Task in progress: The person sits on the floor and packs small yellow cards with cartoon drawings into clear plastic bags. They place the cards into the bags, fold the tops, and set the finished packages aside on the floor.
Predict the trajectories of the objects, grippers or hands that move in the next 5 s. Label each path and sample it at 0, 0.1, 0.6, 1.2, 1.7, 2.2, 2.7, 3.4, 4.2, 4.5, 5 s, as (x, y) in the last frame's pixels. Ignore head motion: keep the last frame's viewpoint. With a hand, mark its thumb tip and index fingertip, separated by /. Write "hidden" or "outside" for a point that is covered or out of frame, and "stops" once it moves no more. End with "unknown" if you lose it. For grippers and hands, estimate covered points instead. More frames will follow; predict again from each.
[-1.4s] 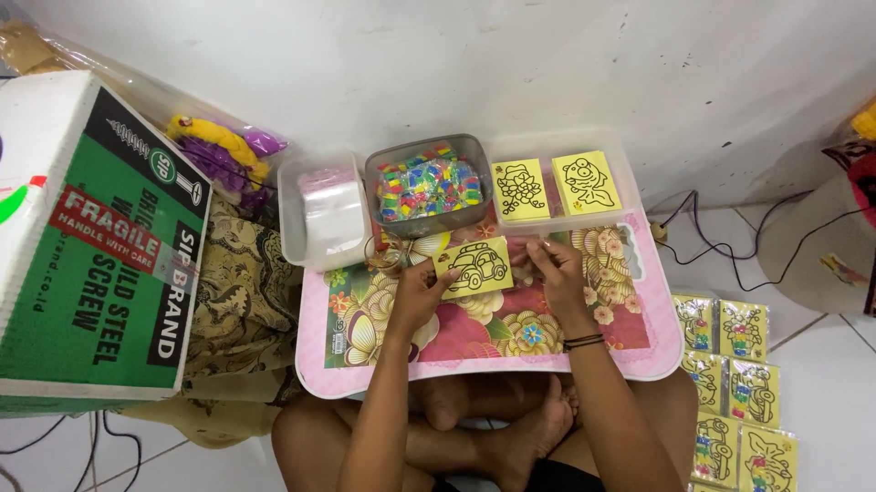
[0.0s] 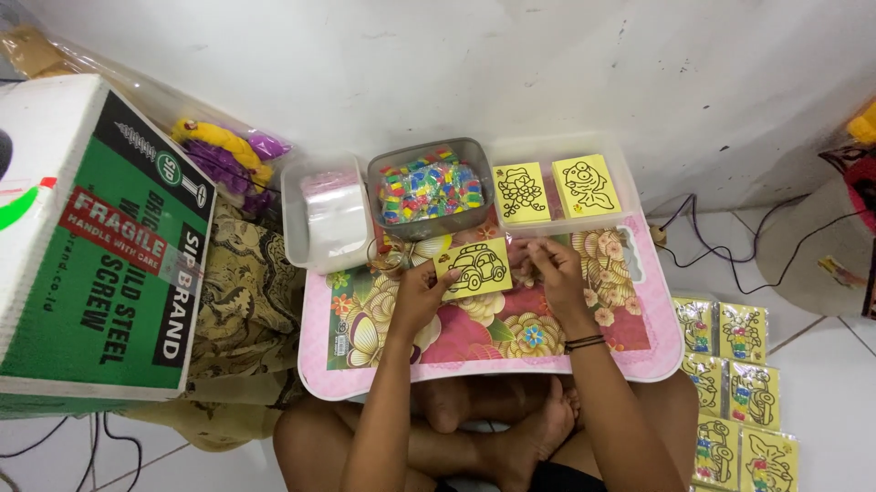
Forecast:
yellow car card in clear plastic bag: (476, 268) (477, 267) (478, 266) (474, 267) (474, 262) (471, 262) (472, 265) (476, 270) (477, 284) stops
small multicolored sand packet strip: hidden hidden hidden hidden (434, 197) (561, 215) (532, 254) (482, 260) (469, 269) stops
left hand: (460, 273)/(461, 273) (460, 274)/(461, 274) (462, 274)/(463, 269) (459, 275)/(459, 278) (458, 271)/(460, 270) (454, 272)/(455, 271) (455, 271)/(457, 270) (457, 276)/(458, 274) (464, 281)/(448, 298) stops
right hand: (532, 242)/(517, 242) (541, 236)/(523, 237) (539, 203)/(528, 191) (415, 195)/(455, 210) (430, 191)/(459, 213) (558, 217)/(566, 198) (549, 257)/(549, 242) (515, 257)/(526, 237) (483, 271)/(497, 270) (484, 274)/(487, 270) (478, 277)/(482, 273)

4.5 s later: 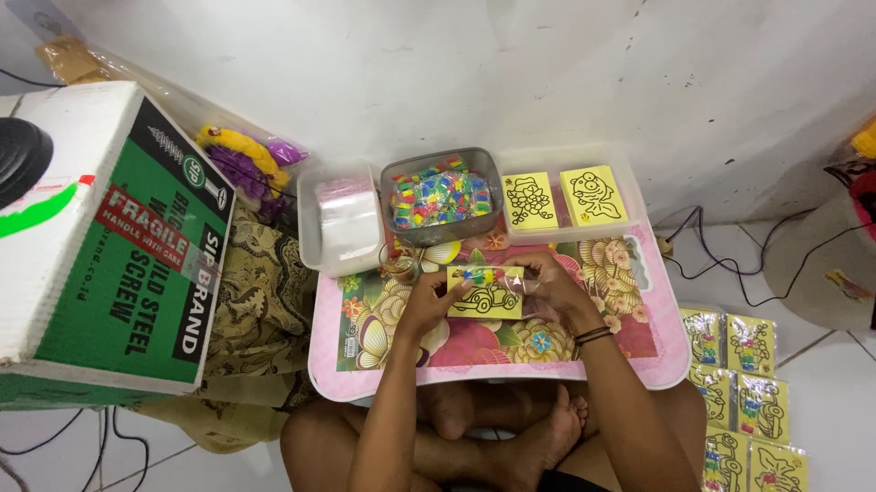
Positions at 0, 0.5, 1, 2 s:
yellow car card in clear plastic bag: (487, 292) (488, 292) (496, 280) (503, 279)
small multicolored sand packet strip: (479, 275) (480, 274) (491, 263) (497, 260)
left hand: (473, 283)/(456, 304) (471, 281)/(461, 301) (450, 266)/(459, 288) (495, 303)/(503, 315)

